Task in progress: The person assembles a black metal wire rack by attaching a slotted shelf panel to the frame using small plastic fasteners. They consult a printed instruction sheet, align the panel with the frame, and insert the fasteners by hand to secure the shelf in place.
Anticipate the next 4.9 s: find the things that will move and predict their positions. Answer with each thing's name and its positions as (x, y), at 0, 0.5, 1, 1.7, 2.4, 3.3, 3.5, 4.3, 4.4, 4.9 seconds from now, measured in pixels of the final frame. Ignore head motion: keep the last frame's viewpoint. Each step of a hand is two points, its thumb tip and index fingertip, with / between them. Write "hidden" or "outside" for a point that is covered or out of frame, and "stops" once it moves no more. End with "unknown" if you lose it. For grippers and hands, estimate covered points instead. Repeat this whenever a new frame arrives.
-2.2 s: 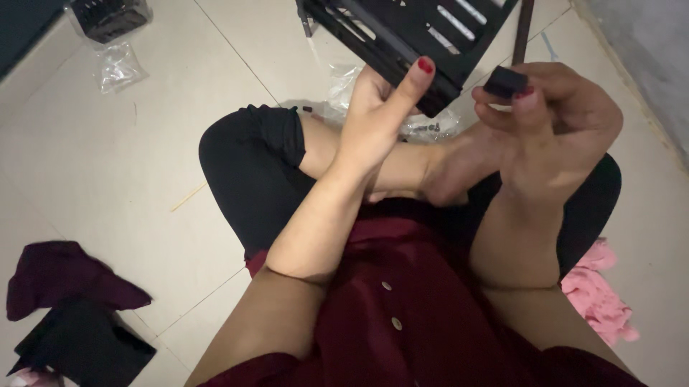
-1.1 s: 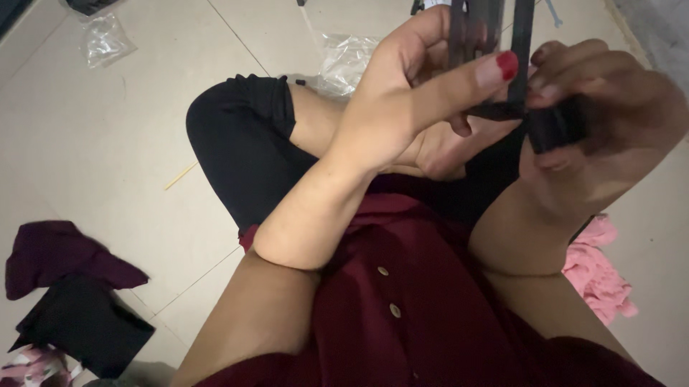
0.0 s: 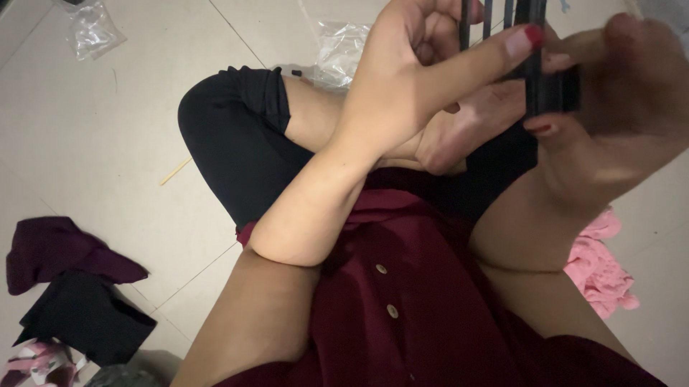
black slotted shelf panel: (502, 38) (499, 37) (498, 53) (523, 66) (506, 32) (490, 44) (502, 46) (522, 66) (523, 65) (488, 46)
small black plastic clip: (552, 92) (547, 96) (578, 76) (640, 50) (595, 69) (578, 122) (585, 118) (575, 140) (566, 136) (574, 79)
left hand: (519, 40)/(494, 49) (510, 48)/(476, 44) (486, 11)/(507, 29) (468, 19)/(507, 20) (491, 48)/(495, 31) (504, 73)/(489, 37) (513, 75)/(486, 47) (538, 104)/(518, 29) (532, 107)/(515, 40) (489, 41)/(498, 27)
right hand: (522, 134)/(602, 44) (520, 133)/(575, 57) (544, 115)/(605, 48) (607, 85)/(640, 44) (551, 93)/(547, 58) (537, 148)/(645, 88) (535, 147)/(651, 88) (527, 160)/(586, 116) (523, 157)/(589, 115) (571, 116)/(626, 56)

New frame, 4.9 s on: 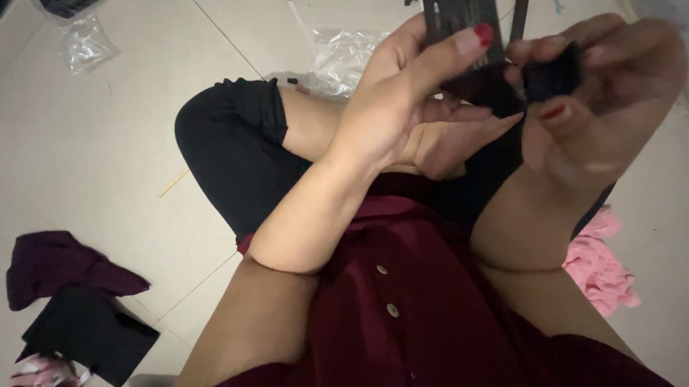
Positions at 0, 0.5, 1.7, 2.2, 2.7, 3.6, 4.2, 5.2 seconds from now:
black slotted shelf panel: (468, 48) (475, 30) (495, 76) (509, 54) (445, 59) (446, 37) (440, 37) (460, 53)
small black plastic clip: (551, 77) (534, 90) (550, 11) outside (569, 108) (570, 83) (554, 89) (550, 95)
left hand: (468, 43)/(477, 30) (478, 65)/(469, 43) (484, 147)/outside (494, 175)/outside (448, 132)/outside (474, 125)/outside (465, 130)/outside (473, 165)/outside
right hand: (550, 114)/(600, 54) (522, 117)/(590, 47) (554, 9)/outside outside (601, 144)/(608, 73) (559, 116)/(618, 53) (551, 112)/(604, 55) (540, 126)/(594, 42)

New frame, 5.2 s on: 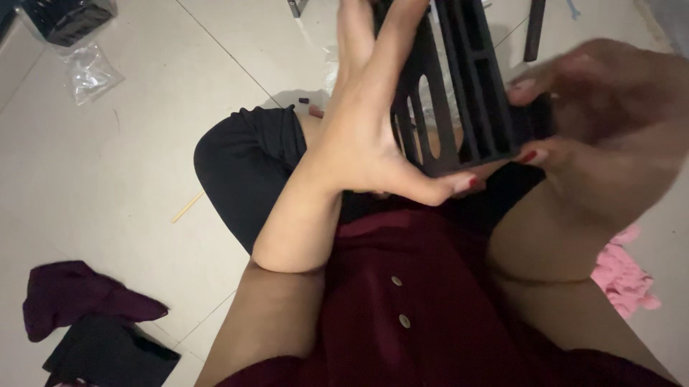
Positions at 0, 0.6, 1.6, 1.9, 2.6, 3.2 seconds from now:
black slotted shelf panel: (450, 86) (411, 68) outside outside outside outside
small black plastic clip: (535, 118) outside hidden hidden hidden hidden
left hand: (470, 182)/outside (330, 6)/outside outside outside (312, 3)/outside (316, 5)/outside
right hand: (529, 145)/(568, 72) (514, 38)/outside outside outside/(427, 0) (400, 12)/(409, 0) (398, 9)/outside

